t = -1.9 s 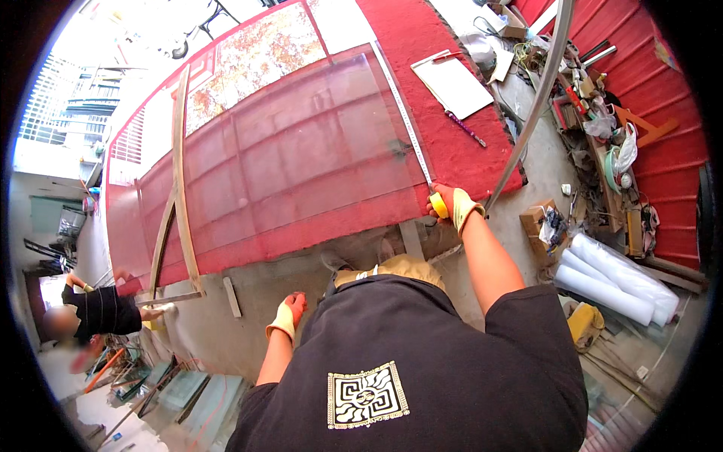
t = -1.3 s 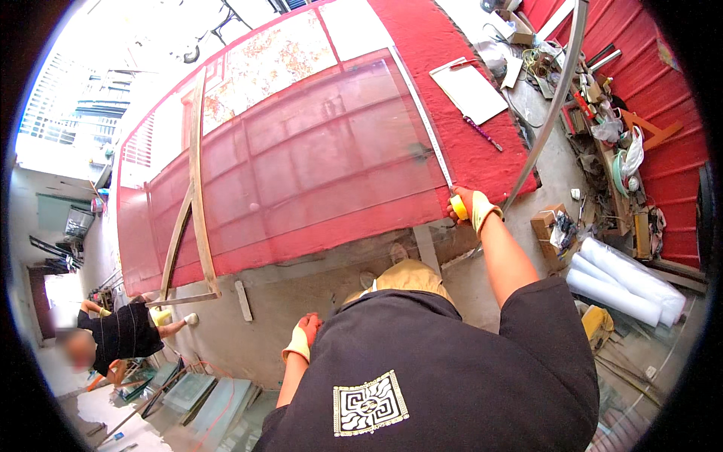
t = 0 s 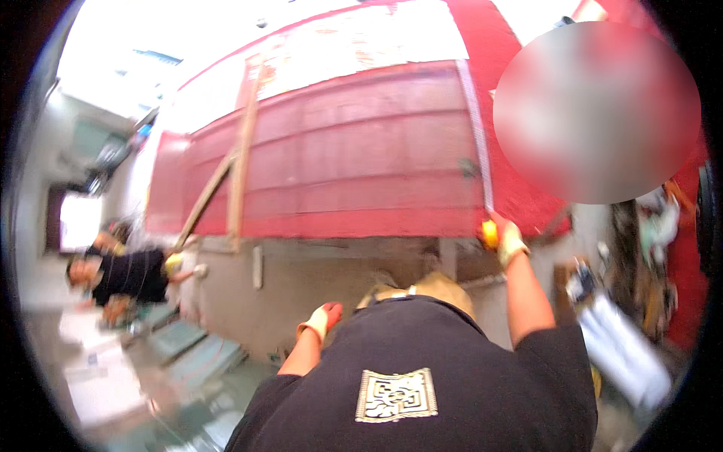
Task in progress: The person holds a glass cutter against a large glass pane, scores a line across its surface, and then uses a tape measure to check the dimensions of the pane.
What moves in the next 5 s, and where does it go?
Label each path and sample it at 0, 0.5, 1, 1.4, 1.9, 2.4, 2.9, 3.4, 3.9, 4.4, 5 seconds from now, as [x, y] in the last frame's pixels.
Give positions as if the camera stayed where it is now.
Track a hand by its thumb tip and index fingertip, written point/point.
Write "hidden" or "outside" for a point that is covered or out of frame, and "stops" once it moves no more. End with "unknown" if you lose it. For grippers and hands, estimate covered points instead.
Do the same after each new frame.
left hand: [339, 307]/[340, 309] [359, 301]/[360, 297] [342, 293]/[343, 293] [353, 289]/[356, 289] [352, 286]/[354, 286] [351, 290]/[351, 288] [354, 289]/[355, 288] [353, 292]/[355, 291] [354, 292]/[355, 292] [356, 290]/[355, 287] [358, 289]/[357, 286]

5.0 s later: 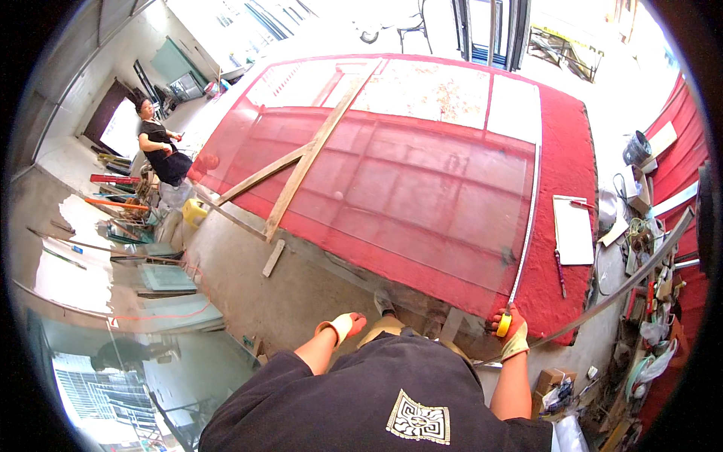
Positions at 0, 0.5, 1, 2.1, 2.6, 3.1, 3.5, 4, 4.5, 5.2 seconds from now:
yellow tape measure: [503, 325] [503, 325] [503, 325] [499, 324] [499, 322] [499, 323] [500, 325] [499, 291] [365, 273] [314, 243]
left hand: [363, 322]/[363, 319] [366, 320]/[364, 317] [366, 319]/[365, 316] [361, 322]/[360, 319] [362, 320]/[362, 317] [364, 323]/[362, 320] [358, 334]/[357, 331] [342, 337]/[342, 336] [289, 335]/[293, 336] [275, 321]/[280, 321]
right hand: [514, 304]/[503, 311] [514, 303]/[502, 311] [514, 304]/[503, 311] [509, 303]/[496, 311] [507, 302]/[495, 311] [507, 302]/[495, 310] [511, 303]/[499, 309] [513, 268]/[503, 262] [365, 249]/[361, 251] [306, 225]/[308, 233]

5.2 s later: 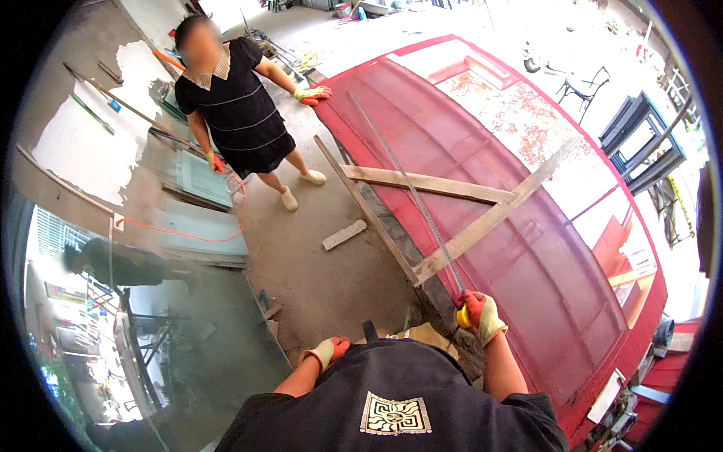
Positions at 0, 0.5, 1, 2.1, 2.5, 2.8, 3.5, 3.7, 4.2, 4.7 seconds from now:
yellow tape measure: [464, 316] [461, 258] [463, 255] [484, 293] [485, 294] [485, 294] [500, 318] [500, 319] [492, 298] [486, 283]
wooden T-square with diagonal brace: [480, 215] [480, 215] [486, 210] [473, 213] [472, 214] [472, 214] [469, 210] [468, 208] [462, 189] [465, 169]
left hand: [347, 343]/[347, 340] [346, 299]/[346, 300] [367, 211]/[374, 227] [358, 192]/[362, 208] [357, 192]/[361, 208] [357, 192]/[361, 207] [352, 190]/[353, 201] [351, 187]/[350, 199] [346, 173]/[352, 189] [324, 186]/[331, 198]
right hand: [467, 292]/[460, 299] [459, 235]/[456, 245] [466, 235]/[471, 246] [499, 276]/[499, 290] [501, 278]/[500, 292] [500, 278]/[500, 292] [516, 301]/[514, 314] [517, 302]/[515, 315] [508, 285]/[505, 298] [500, 274]/[500, 285]

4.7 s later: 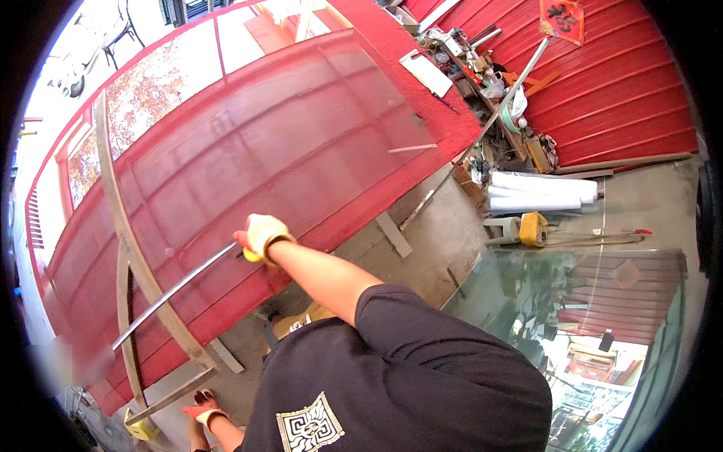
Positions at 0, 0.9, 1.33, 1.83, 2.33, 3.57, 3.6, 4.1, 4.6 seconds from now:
yellow tape measure: [251, 253] [242, 252] [240, 252] [241, 254] [244, 260] [247, 256] [247, 257] [251, 249] [266, 248]
left hand: [183, 407]/[191, 394] [270, 350]/[269, 350] [279, 344]/[278, 344] [277, 337]/[276, 338] [276, 338]/[275, 339] [278, 337]/[276, 338] [278, 337]/[276, 338] [281, 339]/[280, 340] [271, 356]/[274, 355]

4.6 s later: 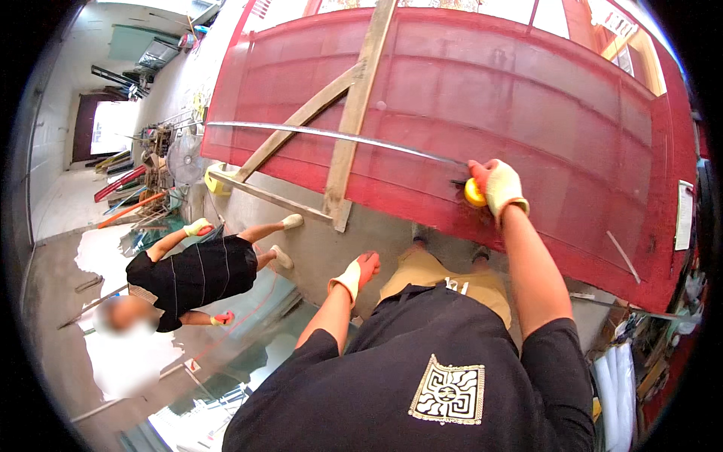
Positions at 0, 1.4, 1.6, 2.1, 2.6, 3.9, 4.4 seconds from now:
yellow tape measure: [474, 192] [495, 200] [495, 200] [496, 200] [497, 201] [503, 199] [509, 198]
wooden T-square with diagonal brace: [350, 113] [342, 126] [342, 127] [344, 128] [343, 127] [342, 117] [346, 108]
left hand: [380, 255]/[381, 255] [282, 193]/[288, 195] stops
right hand: [476, 163]/[487, 173] [496, 166]/[502, 180] [494, 165]/[501, 179] [496, 165]/[503, 178] [497, 165]/[502, 178] [503, 165]/[506, 175] [510, 163]/[513, 176]

